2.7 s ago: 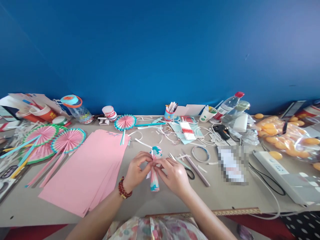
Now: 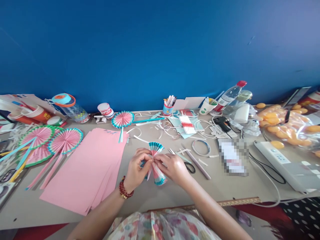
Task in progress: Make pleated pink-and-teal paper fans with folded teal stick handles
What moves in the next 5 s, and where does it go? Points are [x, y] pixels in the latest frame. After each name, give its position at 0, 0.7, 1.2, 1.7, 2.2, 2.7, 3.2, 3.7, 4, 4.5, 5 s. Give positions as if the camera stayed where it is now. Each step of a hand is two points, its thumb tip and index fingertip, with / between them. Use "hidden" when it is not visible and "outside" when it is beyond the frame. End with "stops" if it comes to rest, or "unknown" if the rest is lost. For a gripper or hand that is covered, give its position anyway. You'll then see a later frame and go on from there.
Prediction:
pleated pink-and-teal paper fan: [155, 161] [156, 162] [156, 161] [156, 161] [155, 161] [156, 160] [152, 158] [153, 155] [154, 157] [153, 158] [153, 161]
white tape backing strip: hidden hidden hidden hidden [166, 160] [184, 151] stops
left hand: [151, 159]/[152, 163] [152, 159]/[152, 163] [152, 160]/[153, 163] [152, 160]/[154, 164] [152, 159]/[151, 163] [151, 159]/[152, 161] [148, 158]/[151, 159] [149, 155]/[148, 158] [154, 159]/[149, 154] [151, 156]/[145, 140] [153, 161]/[154, 160]
right hand: [156, 161]/[155, 161] [157, 161]/[157, 163] [158, 162]/[158, 164] [159, 164]/[158, 166] [174, 163]/[174, 166] [187, 151]/[183, 149] [154, 166]/[156, 157] [157, 165]/[159, 154] [160, 163]/[159, 163] [161, 166]/[158, 164] [166, 167]/[160, 170]

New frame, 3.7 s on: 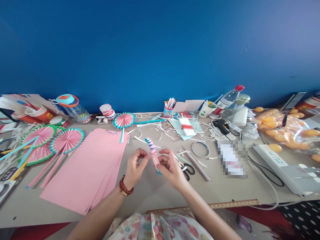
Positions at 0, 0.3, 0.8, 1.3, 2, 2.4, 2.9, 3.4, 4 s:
pleated pink-and-teal paper fan: [154, 155] [154, 157] [153, 158] [154, 160] [155, 169] [153, 177] [156, 176] stops
left hand: [149, 155]/[149, 159] [154, 159]/[150, 154] [152, 156]/[146, 141] [153, 161]/[154, 161] [158, 175]/[160, 168] [159, 172]/[158, 172] stops
right hand: [157, 165]/[159, 154] [160, 163]/[159, 163] [161, 166]/[158, 164] [166, 166]/[161, 169] [167, 167]/[162, 169] [163, 168]/[160, 169] [163, 169]/[161, 172] stops

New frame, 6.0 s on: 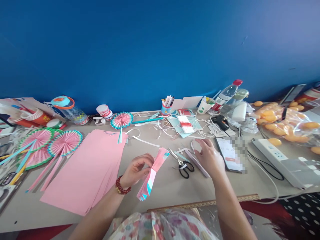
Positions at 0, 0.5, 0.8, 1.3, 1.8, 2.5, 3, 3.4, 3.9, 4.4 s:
left hand: [151, 170]/[153, 171] [150, 167]/[151, 168] stops
right hand: [196, 147]/[195, 144] [162, 169]/[161, 164] [158, 168]/[159, 163] [157, 168]/[156, 163] [155, 171]/[155, 161] [157, 168]/[156, 166] [158, 170]/[155, 170] [159, 170]/[154, 171] [162, 168]/[158, 170] [164, 169]/[160, 171]

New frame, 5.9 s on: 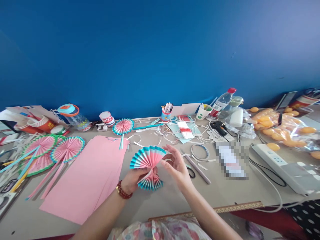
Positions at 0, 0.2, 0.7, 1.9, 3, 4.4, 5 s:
pleated pink-and-teal paper fan: [150, 168] [151, 169] [156, 169] [154, 159] [150, 159] [154, 166] [155, 162]
left hand: [152, 167]/[154, 172] [152, 168]/[153, 172] [154, 171]/[159, 166] [150, 160]/[153, 157] [151, 161]/[151, 160] [154, 168]/[155, 171] [154, 167]/[155, 168]
right hand: [163, 161]/[166, 147] [161, 163]/[160, 150] [160, 160]/[161, 158] [160, 163]/[155, 157] [155, 171]/[154, 160] [159, 166]/[157, 165] [166, 161]/[167, 153]

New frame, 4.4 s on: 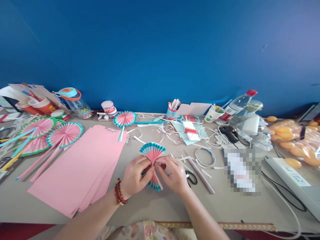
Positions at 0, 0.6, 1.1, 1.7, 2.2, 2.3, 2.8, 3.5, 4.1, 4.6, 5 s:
pleated pink-and-teal paper fan: [153, 164] [155, 160] [151, 162] [151, 165] [152, 166] [152, 166] [153, 165] [152, 158] [152, 157] stops
left hand: [153, 166]/[153, 171] [152, 166]/[153, 167] [151, 160]/[150, 170] [152, 166]/[150, 175] [151, 166]/[150, 175] [152, 166]/[150, 175] [151, 164]/[150, 174] [151, 160]/[155, 159] [150, 159]/[153, 157] [153, 160]/[154, 162] [153, 162]/[154, 165]
right hand: [158, 166]/[156, 164] [167, 161]/[169, 152] [159, 166]/[154, 164] [158, 165]/[153, 165] [159, 165]/[154, 165] [159, 166]/[154, 166] [190, 149]/[189, 150] [157, 167]/[159, 154] [157, 165]/[158, 159] [158, 162]/[155, 164] [158, 163]/[156, 166]

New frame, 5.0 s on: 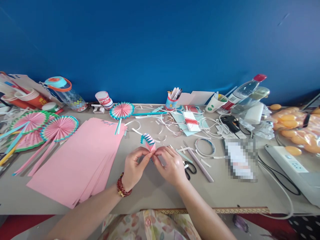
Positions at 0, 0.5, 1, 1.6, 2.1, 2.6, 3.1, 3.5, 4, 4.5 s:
pleated pink-and-teal paper fan: [151, 147] [149, 148] [150, 148] [150, 148] [150, 147] [151, 149] [151, 149] [151, 149] [151, 148] [140, 142]
left hand: [151, 154]/[152, 157] [151, 154]/[153, 158] [151, 154]/[153, 157] [152, 155]/[154, 158] [152, 156]/[153, 159] [153, 157]/[154, 159] [153, 157]/[154, 159] [153, 157]/[154, 159] [152, 157]/[153, 158] [137, 142]/[138, 146]
right hand: [157, 155]/[155, 158] [156, 156]/[155, 158] [157, 156]/[155, 159] [158, 156]/[157, 159] [158, 157]/[157, 159] [157, 157]/[158, 160] [157, 157]/[157, 159] [157, 156]/[158, 160] [158, 156]/[158, 159] [176, 146]/[176, 148]

